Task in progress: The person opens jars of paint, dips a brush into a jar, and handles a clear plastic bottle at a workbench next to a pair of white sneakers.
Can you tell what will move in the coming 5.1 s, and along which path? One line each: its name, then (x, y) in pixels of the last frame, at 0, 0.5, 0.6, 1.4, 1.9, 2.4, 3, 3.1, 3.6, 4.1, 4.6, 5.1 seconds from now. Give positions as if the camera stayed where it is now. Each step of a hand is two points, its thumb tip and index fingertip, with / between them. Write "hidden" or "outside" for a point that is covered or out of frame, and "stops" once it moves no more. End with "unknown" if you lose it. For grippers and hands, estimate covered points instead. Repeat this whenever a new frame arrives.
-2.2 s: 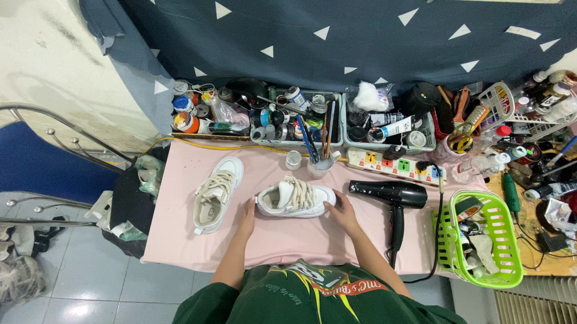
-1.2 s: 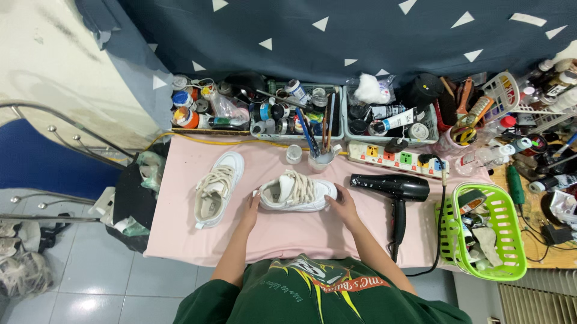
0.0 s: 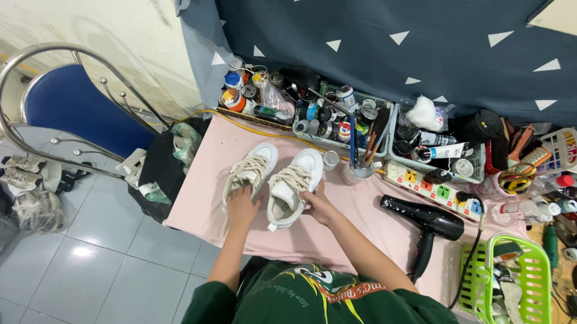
white sneaker with cream laces: (294, 188) (256, 177) (251, 177) (243, 180) stops
white sneaker with cream laces: (250, 174) (222, 141) (231, 135) (334, 194) (345, 200) (346, 213) (343, 216) (345, 217) (334, 220) (316, 223) (318, 218) (322, 219)
left hand: (259, 199)/(249, 189) (233, 165)/(225, 156) (239, 162)/(233, 152) (309, 210)/(315, 201) (324, 210)/(330, 204) (328, 230)/(325, 218) (328, 234)/(325, 220) (330, 235)/(320, 218) (327, 205)/(322, 207) (323, 204)/(318, 204) (318, 202)/(316, 199) (321, 199)/(318, 197)
right hand: (299, 194)/(314, 175) (264, 180)/(276, 164) (260, 177)/(276, 166) (366, 206)/(372, 195) (366, 219)/(381, 198) (360, 235)/(377, 212) (359, 237)/(377, 216) (359, 238)/(381, 215) (380, 236)/(372, 228) (326, 228)/(333, 204) (329, 222)/(332, 201) (332, 211)/(337, 192)

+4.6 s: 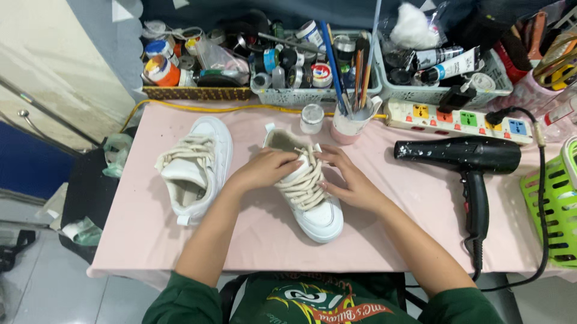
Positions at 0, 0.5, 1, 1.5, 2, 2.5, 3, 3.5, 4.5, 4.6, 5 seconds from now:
white sneaker with cream laces: (304, 185) (309, 185) (314, 166) (314, 166) (298, 163) (289, 161) (304, 161) (298, 149) stops
small clear jar with white paint: (312, 119) (312, 119) (312, 119) (312, 119) (308, 117) (305, 116) (367, 171) (352, 163) (356, 166) stops
left hand: (298, 164)/(296, 164) (302, 159)/(299, 160) (302, 149)/(303, 161) (298, 182)/(301, 159) (267, 168)/(281, 148) (256, 162)/(273, 144) (278, 154)/(292, 139) (321, 168)/(333, 141) (350, 169)/(361, 134) (366, 174)/(378, 136) (460, 197)/(469, 180)
right hand: (320, 186)/(316, 155) (321, 170)/(320, 142) (346, 123)/(348, 115) (357, 106)/(372, 90) (304, 112)/(291, 94) (316, 128)/(307, 98) (371, 189)/(370, 141) (355, 181)/(373, 138) (362, 185)/(377, 142) (375, 181)/(389, 140) (550, 185)/outside

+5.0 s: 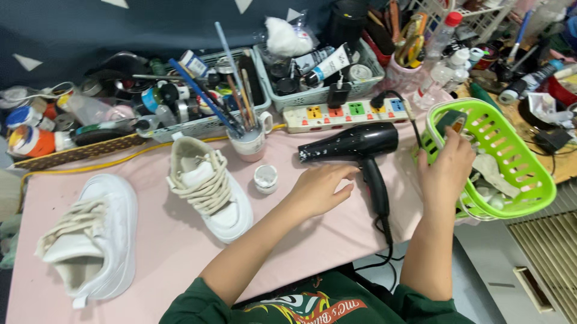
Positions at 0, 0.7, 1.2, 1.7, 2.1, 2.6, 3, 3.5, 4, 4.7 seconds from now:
white paint jar with blue label: hidden hidden hidden hidden hidden (284, 87) (276, 169) (255, 212) (270, 179) (270, 183)
black jar lid: hidden hidden hidden hidden hidden (287, 77) (280, 156) (260, 208) (271, 164) (274, 169)
left hand: (350, 190)/(355, 171) (289, 100)/(284, 96) (283, 90)/(269, 65) (276, 99)/(270, 78) (284, 109)/(269, 83) (291, 111)/(270, 74) (294, 177)/(274, 152) (269, 234)/(276, 205) (279, 193)/(263, 168) (281, 202)/(269, 167)
right hand: (421, 153)/(444, 131) (366, 116)/(374, 96) (290, 91)/(294, 85) (285, 91)/(294, 80) (282, 82)/(288, 75) (277, 88)/(294, 72) (270, 155)/(282, 147) (255, 213)/(255, 196) (264, 166)/(269, 157) (271, 173)/(269, 162)

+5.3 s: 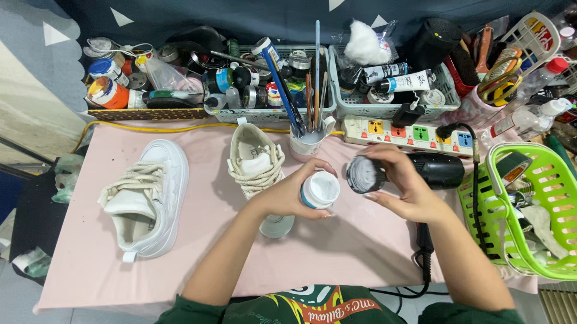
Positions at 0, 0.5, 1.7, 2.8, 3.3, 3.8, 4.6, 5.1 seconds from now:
white paint jar with blue label: (319, 191) (310, 179) (301, 170) (303, 170) (304, 172) (306, 173) (313, 173) (296, 162)
black jar lid: (364, 175) (354, 190) stops
long paintbrush with light blue handle: (316, 75) (316, 75) (336, 82) (376, 85) (434, 117) (409, 219) (408, 176) (434, 174)
left hand: (324, 219)/(333, 175) (318, 195)/(307, 158) (309, 182)/(283, 147) (309, 184)/(283, 147) (307, 186)/(283, 147) (306, 186)/(286, 147) (309, 186)/(296, 149) (301, 177)/(272, 139)
right hand: (370, 197)/(371, 157) (351, 206)/(365, 172) (324, 102)/(335, 101) (353, 93)/(358, 89) (398, 112)/(401, 114) (387, 202)/(387, 201) (400, 170)/(399, 171) (438, 166)/(434, 168)

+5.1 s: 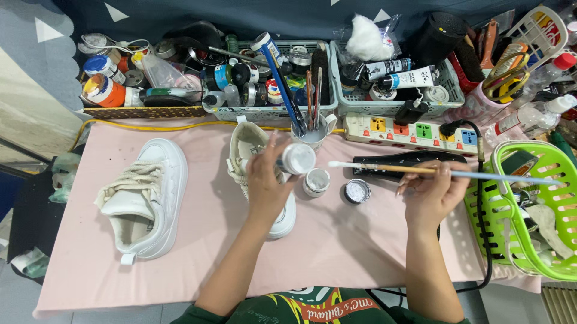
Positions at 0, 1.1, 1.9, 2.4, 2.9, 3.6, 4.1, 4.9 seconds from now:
white paint jar with blue label: (297, 159) (289, 158) (301, 161) (316, 159) (306, 164) (306, 167) (306, 168) (314, 183)
black jar lid: (356, 191) (356, 191) (356, 191) (356, 191) (356, 191) (356, 191) (354, 193) (334, 184)
long paintbrush with light blue handle: (437, 172) (334, 159) (363, 162) (370, 157) (337, 134) (323, 133) stops
left hand: (302, 174)/(272, 136) (299, 171)/(265, 134) (305, 178)/(277, 135) (324, 175)/(292, 127) (315, 180)/(282, 137) (316, 182)/(282, 139) (314, 184)/(282, 140) (319, 206)/(309, 149)
right hand: (441, 165)/(438, 166) (330, 168)/(336, 163) (356, 164)/(360, 160) (354, 163)/(361, 160) (334, 149)/(339, 142) (340, 160)/(342, 151) (350, 208)/(368, 186) (341, 200)/(334, 164)

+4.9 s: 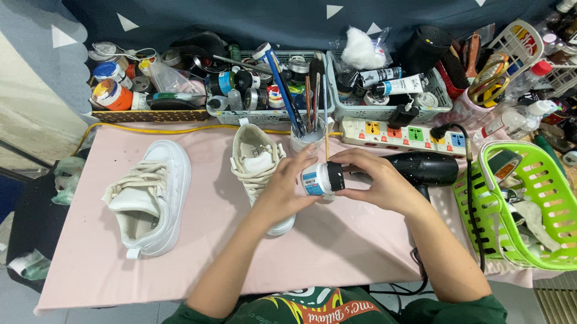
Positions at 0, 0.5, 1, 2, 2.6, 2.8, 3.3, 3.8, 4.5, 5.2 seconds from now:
white paint jar with blue label: (316, 179) (311, 178) (320, 176) (329, 180) (331, 165) (322, 188) (318, 162) (323, 169) (305, 170) (363, 80)
black jar lid: (335, 176) (331, 178) (339, 173) (344, 179) (345, 163) (338, 188) (331, 159) (338, 166) (320, 169) (373, 74)
left hand: (320, 201)/(310, 147) (296, 161)/(302, 162) (307, 157)/(310, 169) (326, 156)/(336, 186) (318, 153)/(321, 155) (327, 171)/(331, 200) (327, 165)/(312, 143) (313, 147)/(328, 167) (298, 160)/(300, 170) (279, 157)/(270, 140)
right hand: (341, 194)/(334, 160) (332, 194)/(322, 166) (342, 182)/(339, 133) (348, 187)/(343, 159) (347, 146)/(341, 147) (338, 194)/(336, 173) (336, 138)/(328, 148) (339, 164)/(334, 145) (322, 156)/(316, 151) (363, 82)/(375, 57)

